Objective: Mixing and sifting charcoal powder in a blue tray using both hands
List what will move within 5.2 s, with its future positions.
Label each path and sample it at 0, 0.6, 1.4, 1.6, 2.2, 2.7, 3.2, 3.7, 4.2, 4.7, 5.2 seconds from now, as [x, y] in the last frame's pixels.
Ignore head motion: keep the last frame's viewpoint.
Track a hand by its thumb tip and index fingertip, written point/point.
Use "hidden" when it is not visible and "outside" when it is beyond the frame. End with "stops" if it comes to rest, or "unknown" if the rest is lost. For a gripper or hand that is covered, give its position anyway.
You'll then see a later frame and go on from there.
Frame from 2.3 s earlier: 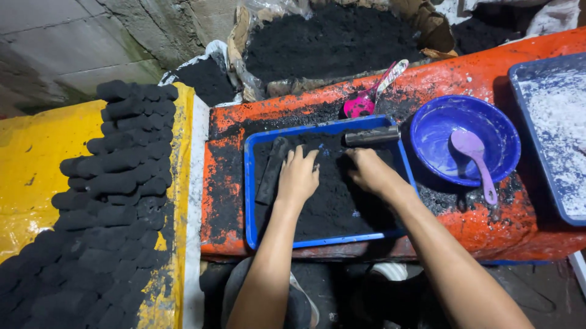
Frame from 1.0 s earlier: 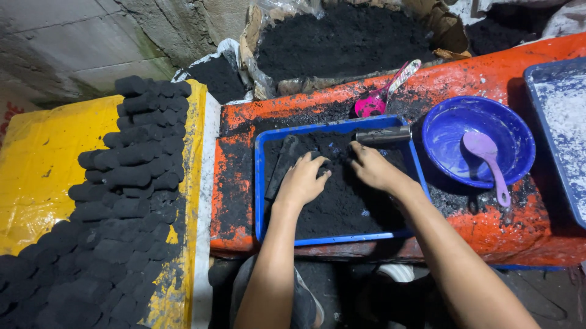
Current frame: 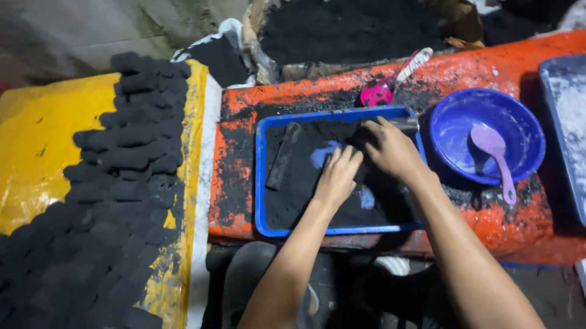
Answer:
left hand: [354, 183]/[361, 154] [355, 155]/[346, 148] [335, 154]/[328, 146] [340, 141]/[331, 160] [320, 154]/[318, 146] [316, 146]/[314, 138] [313, 145]/[313, 138] [311, 149]/[315, 142] [312, 202]/[309, 185] [326, 223]/[292, 197] [339, 209]/[297, 194]
right hand: [365, 146]/[362, 123] [371, 147]/[364, 128] [367, 148]/[362, 129] [366, 148]/[360, 129] [331, 190]/[336, 135] [335, 166]/[339, 169] [346, 162]/[343, 155] [349, 155]/[352, 154] [364, 162]/[360, 152] [386, 180]/[382, 168] [356, 223]/[382, 154]

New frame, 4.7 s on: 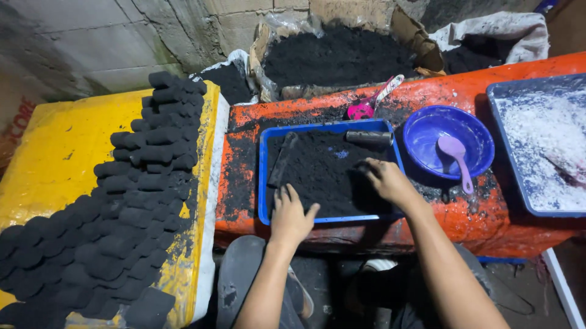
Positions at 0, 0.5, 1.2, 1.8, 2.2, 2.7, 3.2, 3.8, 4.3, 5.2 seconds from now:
left hand: [318, 205]/[289, 187] [328, 192]/[293, 184] [314, 154]/[319, 159] [333, 161]/[313, 142] [323, 150]/[316, 147] [307, 138]/[312, 156] [321, 154]/[317, 155] [322, 153]/[314, 134] [324, 179]/[331, 159] [308, 164]/[310, 154]
right hand: [366, 173]/[363, 164] [343, 211]/[363, 153] [340, 161]/[338, 155] [348, 211]/[350, 155] [325, 164]/[327, 132] [350, 160]/[346, 136] [331, 208]/[332, 150] [337, 168]/[334, 151] [351, 208]/[350, 153] [352, 155]/[352, 137]

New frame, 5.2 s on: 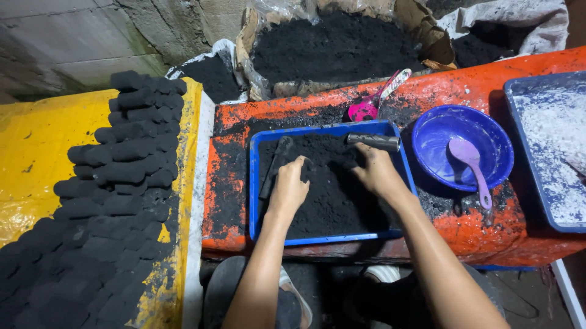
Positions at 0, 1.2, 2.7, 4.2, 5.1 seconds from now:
left hand: [306, 177]/[308, 165] [328, 192]/[303, 164] [328, 188]/[316, 160] [313, 185]/[310, 177] [312, 179]/[309, 164]
right hand: [357, 166]/[356, 144] [358, 219]/[352, 160] [347, 167]/[341, 161] [353, 171]/[354, 170] [335, 171]/[335, 170]

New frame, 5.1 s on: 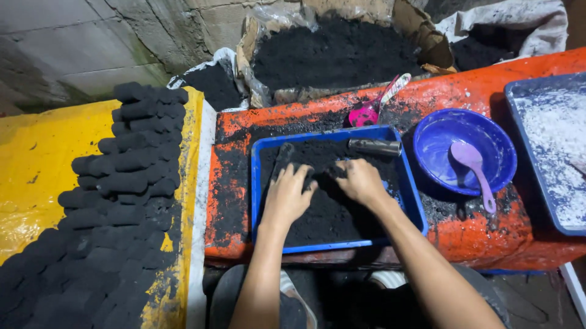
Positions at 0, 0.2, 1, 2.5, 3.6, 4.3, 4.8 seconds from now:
left hand: [316, 186]/[312, 171] [308, 211]/[310, 185] [323, 203]/[314, 180] [307, 176]/[308, 164] [313, 188]/[316, 178] [303, 199]/[304, 187] [353, 215]/[316, 174]
right hand: [338, 177]/[338, 176] [336, 178]/[336, 154] [358, 177]/[352, 166] [318, 187]/[314, 165] [333, 229]/[335, 170] [337, 179]/[334, 162] [359, 174]/[362, 155]

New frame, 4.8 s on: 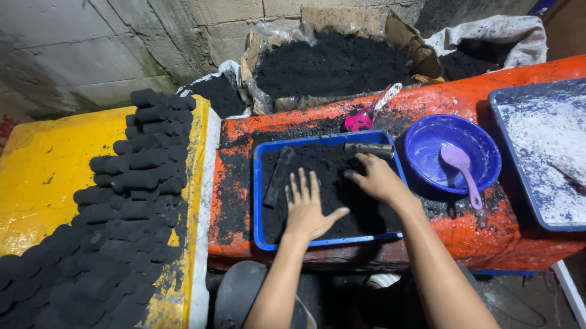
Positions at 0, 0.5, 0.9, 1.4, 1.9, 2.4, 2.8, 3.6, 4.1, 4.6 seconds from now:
left hand: [346, 210]/[312, 173] [332, 182]/[337, 166] [311, 201]/[309, 186] [274, 173]/[273, 168] [271, 172]/[271, 167] [290, 176]/[291, 167] [340, 220]/[316, 167] [299, 188]/[307, 170] [308, 176]/[307, 161] [336, 198]/[336, 179]
right hand: [352, 173]/[354, 156] [357, 172]/[357, 153] [305, 180]/[302, 153] [292, 194]/[305, 151] [284, 208]/[285, 177] [327, 188]/[320, 171] [358, 222]/[353, 163] [341, 196]/[334, 161] [326, 188]/[321, 168] [349, 173]/[345, 161]

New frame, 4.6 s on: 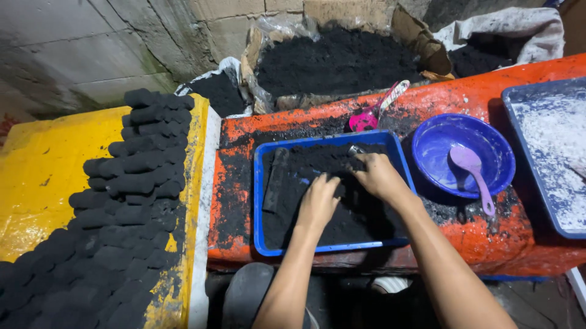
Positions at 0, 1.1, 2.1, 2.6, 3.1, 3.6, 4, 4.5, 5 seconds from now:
left hand: [338, 199]/[339, 179] [305, 170]/[303, 163] [310, 191]/[310, 178] [302, 167]/[293, 150] [314, 184]/[307, 163] [316, 185]/[310, 165] [315, 186]/[311, 164] [339, 205]/[314, 164] [320, 185]/[325, 166]
right hand: [353, 173]/[348, 161] [310, 207]/[302, 185] [341, 181]/[338, 157] [311, 205]/[303, 189] [334, 178]/[330, 158] [338, 178]/[330, 160] [335, 178]/[330, 172] [340, 170]/[339, 172] [363, 220]/[360, 182]

